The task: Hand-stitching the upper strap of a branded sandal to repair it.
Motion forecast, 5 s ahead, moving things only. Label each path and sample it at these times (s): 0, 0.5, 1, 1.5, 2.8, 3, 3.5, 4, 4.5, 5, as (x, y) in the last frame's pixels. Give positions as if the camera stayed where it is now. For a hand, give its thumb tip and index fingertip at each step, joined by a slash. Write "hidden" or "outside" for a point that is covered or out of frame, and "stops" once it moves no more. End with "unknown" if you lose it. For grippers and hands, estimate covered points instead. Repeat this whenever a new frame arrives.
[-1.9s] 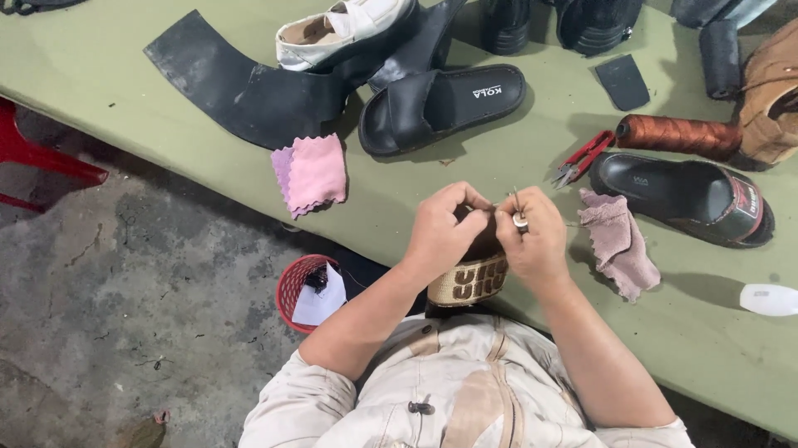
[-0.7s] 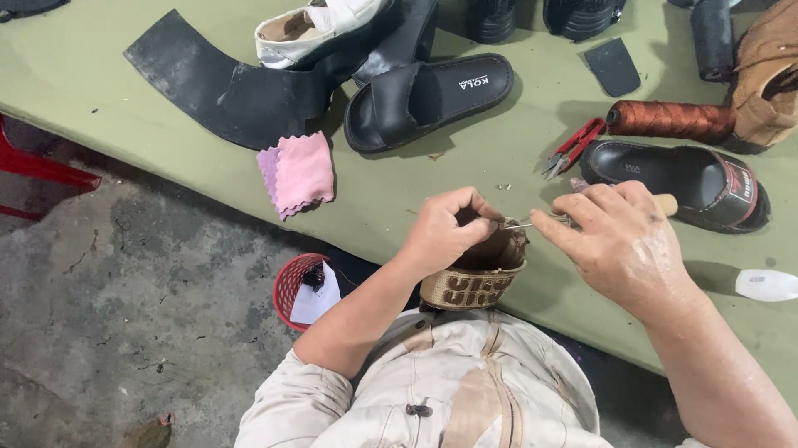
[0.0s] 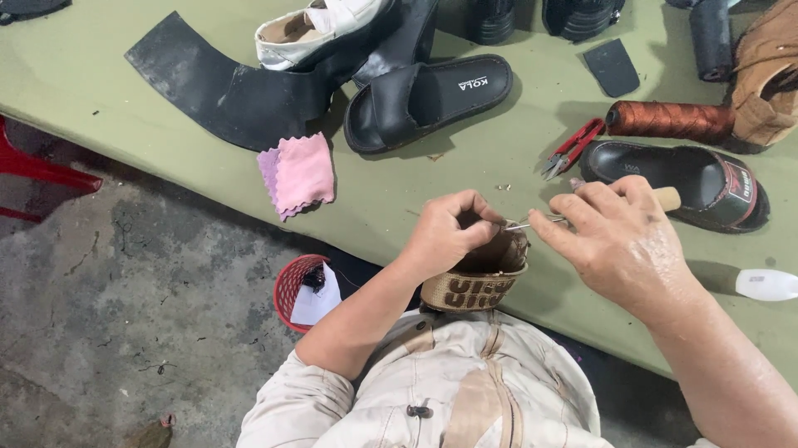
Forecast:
brown sandal with woven beige logo strap: (473, 269) (476, 281) (472, 282) (465, 262) (459, 257) (458, 253) (457, 255) stops
stitching awl with wooden handle: (596, 213) (578, 219) (528, 239) (543, 206) (513, 206) (531, 210) (504, 252) (498, 244) (496, 243) (502, 264)
left hand: (490, 228)/(493, 225) (497, 243)/(501, 240) (491, 236)/(496, 228) (477, 212)/(481, 205) (463, 206)/(471, 197) (461, 204)/(468, 197) (460, 199)/(463, 192) stops
right hand: (570, 210)/(539, 216) (531, 241)/(541, 237) (523, 235)/(513, 240) (542, 205)/(541, 196) (508, 201)/(506, 197) (524, 225)/(536, 202) (505, 263)/(496, 234) (499, 248)/(490, 223) (491, 245)/(493, 211) (496, 246)/(487, 216)

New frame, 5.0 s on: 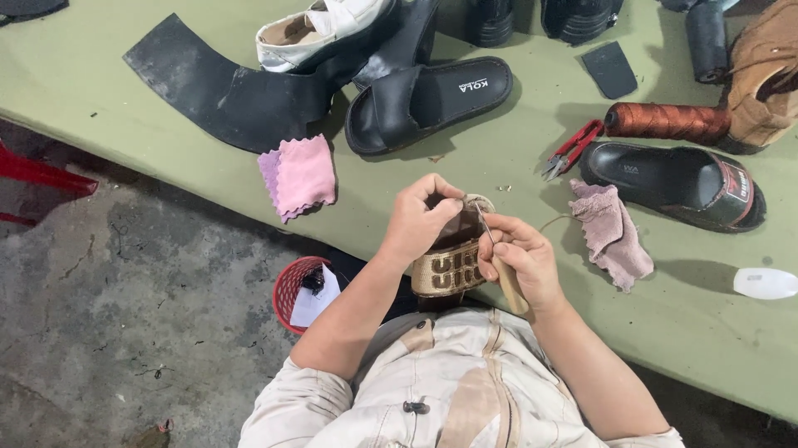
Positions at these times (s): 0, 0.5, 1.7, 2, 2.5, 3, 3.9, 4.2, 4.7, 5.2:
stitching awl with wooden handle: (501, 265) (499, 263) (507, 272) (524, 269) (539, 222) (498, 201) (465, 194) (464, 193) hidden hidden
left hand: (457, 203)/(459, 195) (461, 205)/(459, 197) (452, 201)/(452, 195) (465, 209)/(467, 202) (454, 198)/(459, 189) (446, 186)/(451, 178) (449, 193)/(456, 186) (451, 195)/(459, 189) (457, 197)/(462, 192) (459, 191)/(461, 187)
right hand: (495, 247)/(486, 218) (485, 246)/(482, 219) (499, 254)/(499, 201) (524, 257)/(501, 201) (526, 227)/(540, 179) (496, 225)/(493, 232) (468, 200)/(462, 192) (469, 196)/(466, 195) (470, 193)/(472, 194) (477, 192)/(477, 190)

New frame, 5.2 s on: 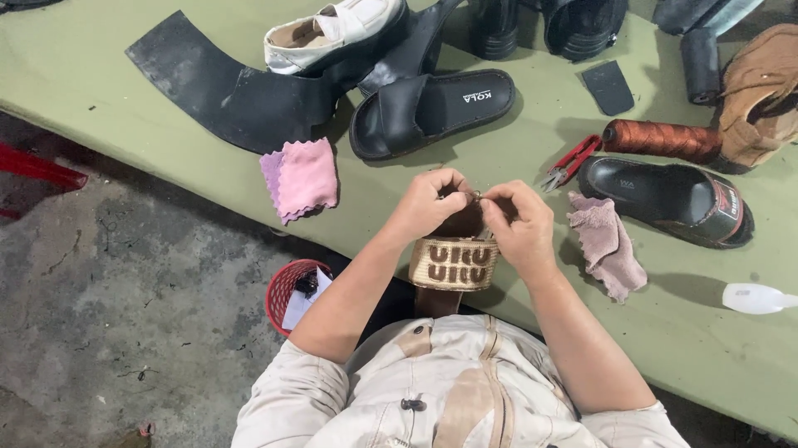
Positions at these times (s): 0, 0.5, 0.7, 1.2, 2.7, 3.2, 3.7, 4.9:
right hand: (485, 199)/(486, 197) (485, 200)/(485, 189) (489, 199)/(488, 196) (481, 200)/(480, 198) (476, 196)/(473, 195) (476, 199)/(477, 197) (489, 202)/(488, 200) (555, 263)/(554, 244)

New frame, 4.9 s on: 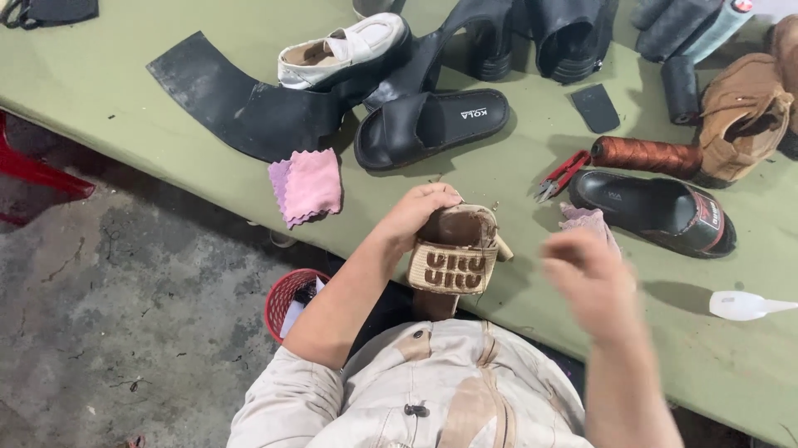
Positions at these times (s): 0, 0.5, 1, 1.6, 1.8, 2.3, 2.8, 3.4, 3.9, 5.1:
brown sandal with woven beige logo strap: (451, 259) (456, 261) (458, 269) (468, 277) (456, 271) (451, 273) (447, 274) (456, 257) (457, 253) (459, 261)
stitching awl with wooden handle: (500, 245) (500, 243) (499, 241) (494, 232) (492, 234) (493, 236) (479, 222) (472, 203) (472, 196) (461, 200)
left hand: (459, 202)/(456, 207) (464, 200)/(463, 203) (453, 197)/(458, 208) (464, 199)/(459, 218) (441, 185)/(437, 201) (443, 181)/(436, 201) (450, 183)/(447, 196) (456, 168)/(451, 130) (469, 191)/(473, 157) (463, 231)/(458, 198)
right hand: (548, 263)/(547, 245) (494, 238)/(493, 244) (510, 260)/(507, 258) (543, 268)/(538, 274) (524, 265)/(518, 269) (494, 398)/(463, 384) (480, 239)/(473, 228) (490, 229)/(495, 203) (489, 225)/(494, 206) (488, 235)/(490, 216)

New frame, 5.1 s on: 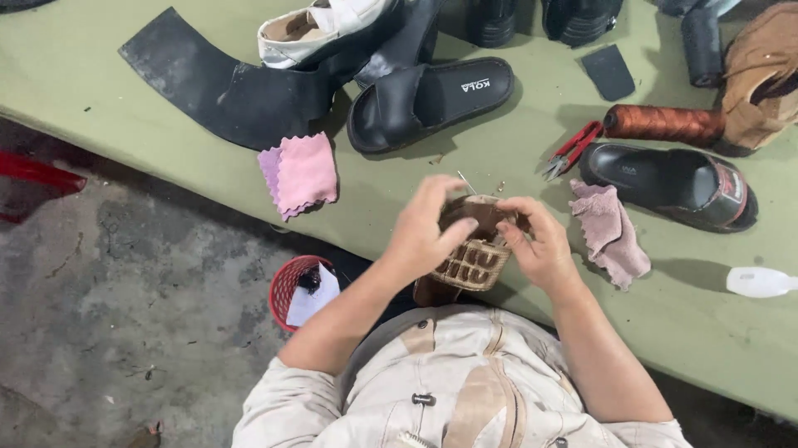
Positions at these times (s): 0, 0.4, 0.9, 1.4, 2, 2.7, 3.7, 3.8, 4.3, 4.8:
brown sandal with woven beige logo strap: (469, 253) (457, 243) (452, 238) (457, 243) (465, 245) (470, 248) (464, 250) (466, 252) (470, 254) (469, 258)
stitching awl with wooden handle: (469, 185) (499, 225) (528, 206) (500, 238) (496, 242) (507, 252) (521, 226) (521, 214) (529, 202) (531, 201)
left hand: (472, 221)/(466, 186) (456, 212)/(449, 188) (452, 203)/(434, 186) (461, 207)/(442, 193) (467, 210)/(457, 201) (470, 219)/(461, 206) (458, 214)/(455, 205) (461, 219)/(457, 209) (458, 221)/(458, 217) (457, 229)/(460, 219)
right hand: (499, 222)/(501, 202) (556, 203)/(551, 193) (533, 218)/(535, 197) (510, 264)/(499, 239) (502, 274)/(494, 238) (511, 266)/(512, 218) (522, 240)/(515, 219) (533, 226)/(516, 208) (551, 207)/(525, 199) (562, 188)/(520, 203)

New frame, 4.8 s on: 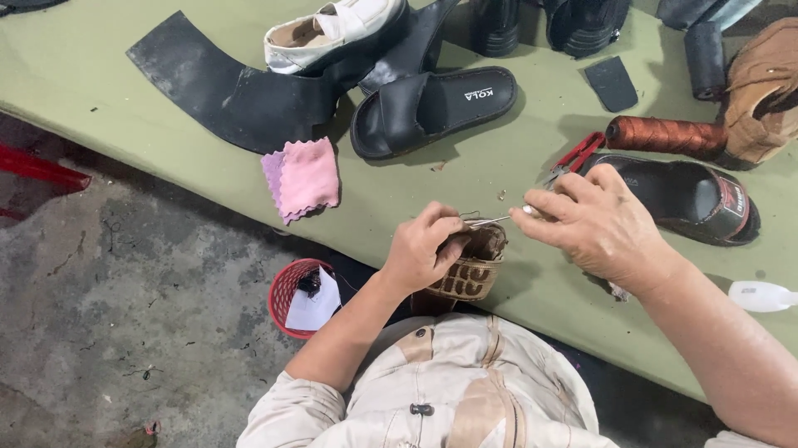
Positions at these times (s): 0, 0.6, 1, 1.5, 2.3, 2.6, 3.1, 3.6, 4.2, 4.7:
brown sandal with woven beige logo strap: (468, 266) (462, 265) (462, 264) (461, 266) (455, 264) (458, 261) (445, 204) (439, 199) (461, 217) (451, 201)
stitching awl with wooden handle: (530, 212) (529, 206) (528, 206) (522, 208) (525, 211) (524, 211) (540, 216) (542, 228) stops
dusty mauve cloth: (618, 291) (618, 291) (618, 291) (618, 291) (618, 291) (618, 291) (618, 291) (600, 208) (605, 221) (499, 206)
left hand: (456, 237)/(459, 227) (452, 226)/(457, 226) (455, 227)/(456, 229) (460, 230)/(460, 228) (454, 220)/(449, 222) (455, 212)/(451, 213) (390, 147)/(398, 157) (374, 152)/(382, 157) (407, 161)/(408, 169) (415, 164)/(412, 168)
right hand: (561, 200)/(519, 213) (576, 213)/(521, 209) (572, 220)/(517, 211) (554, 202)/(514, 212) (562, 224)/(510, 212) (544, 217)/(512, 208) (543, 224)/(545, 201) (593, 222)/(596, 204) (613, 238)/(618, 219) (466, 224)/(464, 219)

